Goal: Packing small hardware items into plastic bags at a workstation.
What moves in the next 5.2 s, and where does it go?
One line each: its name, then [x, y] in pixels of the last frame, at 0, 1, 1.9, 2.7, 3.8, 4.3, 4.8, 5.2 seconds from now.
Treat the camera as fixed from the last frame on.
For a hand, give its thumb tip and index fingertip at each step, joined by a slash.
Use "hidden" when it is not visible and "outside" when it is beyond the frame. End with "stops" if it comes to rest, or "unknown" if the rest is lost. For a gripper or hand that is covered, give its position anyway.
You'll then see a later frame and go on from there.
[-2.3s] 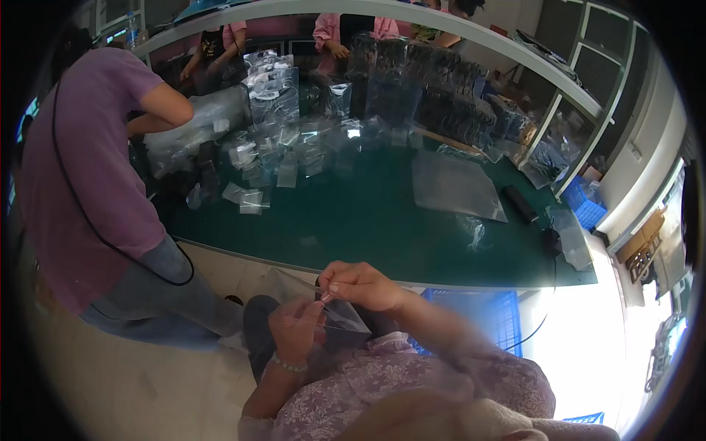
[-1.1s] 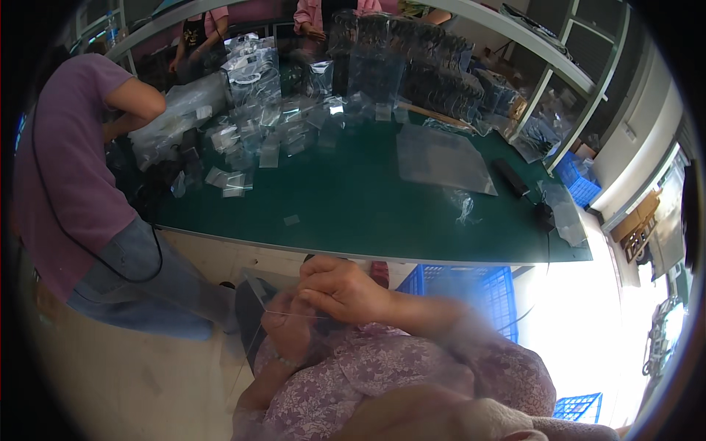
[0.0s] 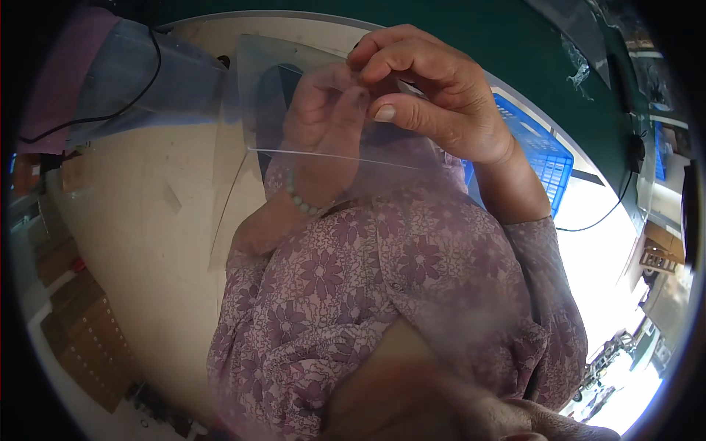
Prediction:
clear plastic folding box: [320, 127] [478, 110] [527, 227] [517, 187] hidden hidden hidden hidden
left hand: [355, 92]/[353, 73] [402, 56]/[437, 46] [519, 64]/[522, 65] [512, 64]/[513, 65] [556, 97]/[552, 95] unknown
right hand: [380, 104]/[363, 83] [534, 145]/[556, 86] [545, 253]/[541, 237] [508, 195]/[511, 195] [520, 241]/[516, 233] unknown

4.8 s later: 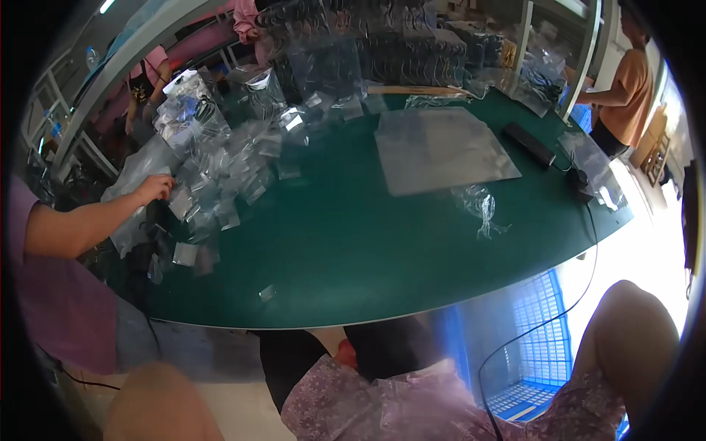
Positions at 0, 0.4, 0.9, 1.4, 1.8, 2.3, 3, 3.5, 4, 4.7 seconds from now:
clear plastic folding box sheet: [441, 149] [441, 149] [432, 142] [433, 141] [386, 146] [334, 239] [315, 216] [330, 234] [365, 242] [387, 244]

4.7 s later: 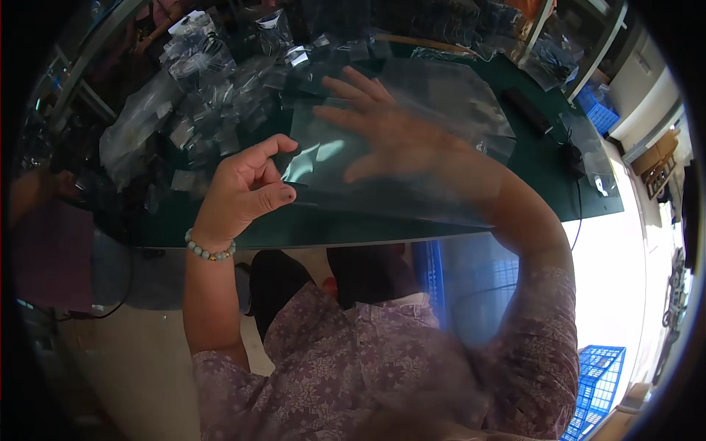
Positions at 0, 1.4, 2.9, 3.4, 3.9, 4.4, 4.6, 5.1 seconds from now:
clear plastic folding box sheet: [381, 165] [358, 184] [343, 179] [347, 177] [327, 185] [333, 194] stops
left hand: [288, 188]/[287, 142] [305, 231]/[304, 229] [364, 253]/[363, 243] [380, 242]/[365, 211] [383, 257]/[369, 231] [376, 264]/[374, 242] [376, 263]/[374, 241] [372, 269]/[369, 248]
right hand: [352, 169]/[320, 105] [395, 167]/[378, 150] [411, 195]/[413, 190] [419, 192]/[420, 167] [307, 144]/[314, 104] unknown

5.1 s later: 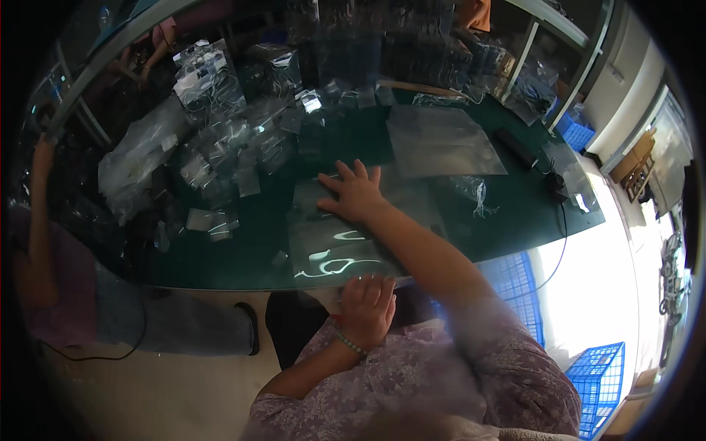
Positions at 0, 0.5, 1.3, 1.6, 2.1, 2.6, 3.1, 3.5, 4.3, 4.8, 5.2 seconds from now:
clear plastic folding box sheet: [353, 232] [354, 230] [356, 226] [344, 221] [334, 223] [329, 231] [320, 289] [326, 298] [297, 286] [252, 360] [255, 399]
left hand: [393, 299]/[392, 280] [368, 220]/[361, 188] [356, 193]/[332, 164] [380, 220]/[372, 184] [395, 306]/[392, 260] [334, 287]/[341, 280] [286, 346]/[297, 332] [260, 349]/[279, 346] [257, 365]/[282, 351] [246, 393]/[236, 365] [295, 432]/[241, 422]
right hand: [319, 205]/[323, 174] [314, 199]/[316, 171] [369, 187]/[380, 162] [364, 181]/[377, 158] [352, 184]/[361, 162] [347, 190]/[358, 163] [364, 243]/[370, 241] [396, 258]/[397, 265] [389, 259]/[384, 275] [300, 346]/[270, 332] [305, 396]/[287, 407]

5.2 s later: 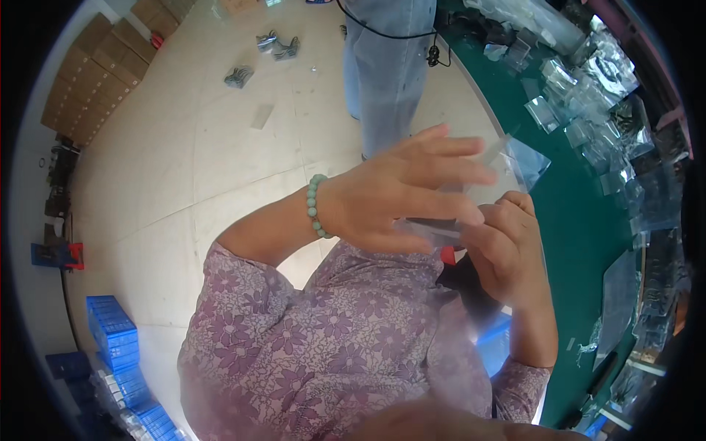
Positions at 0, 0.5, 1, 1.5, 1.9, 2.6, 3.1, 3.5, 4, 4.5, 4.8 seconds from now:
clear plastic folding box sheet: [480, 187] [503, 199] [497, 206] [490, 194] [485, 199] [479, 200] [483, 200] [489, 230] [505, 246] [501, 250] [505, 241]
left hand: [436, 240]/[474, 175] [464, 239]/[474, 228] [469, 249]/[462, 242] [481, 226]/[475, 220] [489, 267]/[492, 260] [489, 228]/[485, 224] [489, 231]/[486, 229] [493, 252]/[478, 252] [473, 236]/[469, 236] [444, 276]/[447, 267] [458, 236]/[459, 238]
right hand: [467, 240]/[469, 225] [508, 239]/[510, 236] [502, 250]/[504, 246] [487, 246]/[489, 223] [509, 240]/[510, 219] [512, 248]/[512, 233] [519, 250]/[514, 250] [505, 268]/[499, 266] [530, 297]/[548, 280] [519, 292]/[530, 285] [527, 291]/[528, 278]

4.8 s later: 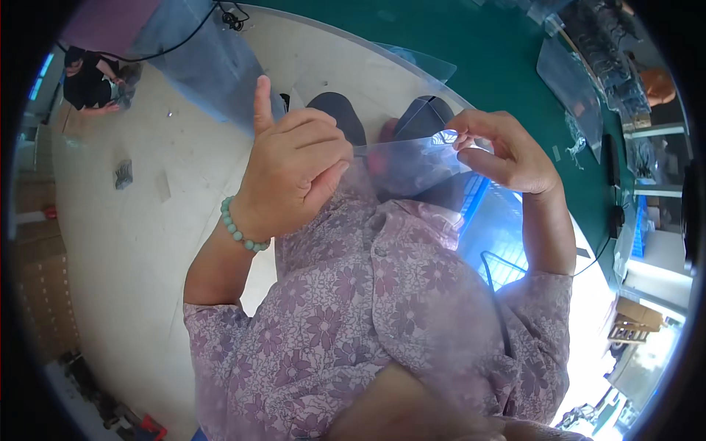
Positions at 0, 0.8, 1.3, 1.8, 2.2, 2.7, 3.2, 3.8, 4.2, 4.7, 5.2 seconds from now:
clear plastic folding box sheet: [397, 127] [407, 124] [390, 123] [377, 114] [371, 104] [375, 119] [376, 116] [374, 107] [359, 88] [377, 129] [375, 133]
left hand: [345, 161]/[347, 163] [320, 100]/[331, 80] [393, 178]/[430, 159] [372, 167]/[379, 147] [353, 170]/[352, 158] [352, 178]/[354, 171] [341, 184]/[344, 180] [283, 102]/[290, 73] [319, 123]/[314, 116] [326, 150]/[328, 125] [339, 174]/[338, 152]
right hand: [463, 153]/[455, 140] [466, 188]/[463, 181] [449, 158]/[436, 141] [421, 147]/[414, 128] [401, 160]/[391, 137] [410, 177]/[401, 167] [413, 186]/[409, 184] [439, 157]/[427, 151] [449, 133]/[431, 114] [442, 143]/[438, 126] [430, 169]/[424, 138]

